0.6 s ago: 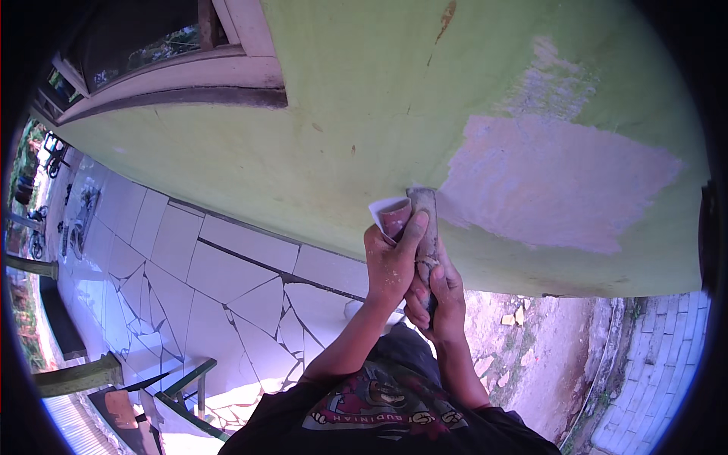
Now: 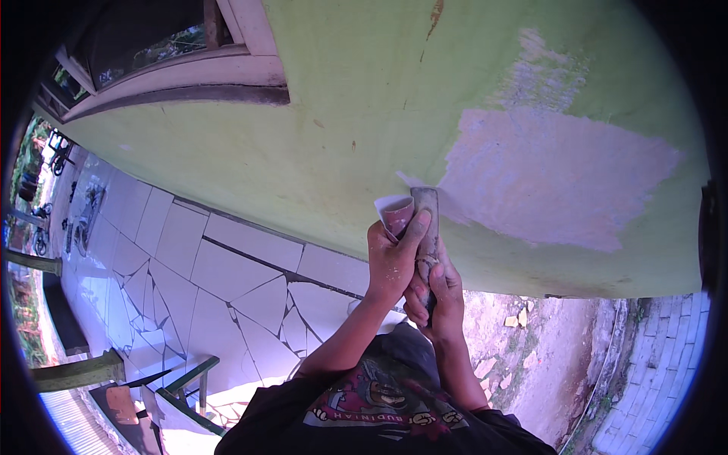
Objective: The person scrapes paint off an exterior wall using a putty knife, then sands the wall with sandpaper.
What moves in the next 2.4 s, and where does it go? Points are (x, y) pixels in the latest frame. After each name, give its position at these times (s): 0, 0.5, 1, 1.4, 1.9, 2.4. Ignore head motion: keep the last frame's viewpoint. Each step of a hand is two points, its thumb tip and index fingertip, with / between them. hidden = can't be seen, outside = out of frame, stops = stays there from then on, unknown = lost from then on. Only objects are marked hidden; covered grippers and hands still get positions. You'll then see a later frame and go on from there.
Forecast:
metal putty knife: (427, 243) (423, 243) (439, 244) (438, 239) (442, 252) (427, 225)
folded reddish sandpaper: (395, 215) (393, 210) (408, 216) (404, 208) (411, 221) (385, 192)
left hand: (419, 208)/(421, 216) (422, 213)/(419, 231) (438, 211)/(436, 227) (432, 204)/(432, 221) (441, 213)/(441, 214) (420, 194)/(425, 198)
right hand: (439, 254)/(417, 223) (437, 268)/(422, 233) (457, 266)/(433, 233) (458, 261)/(433, 230) (461, 272)/(435, 238) (452, 248)/(424, 216)

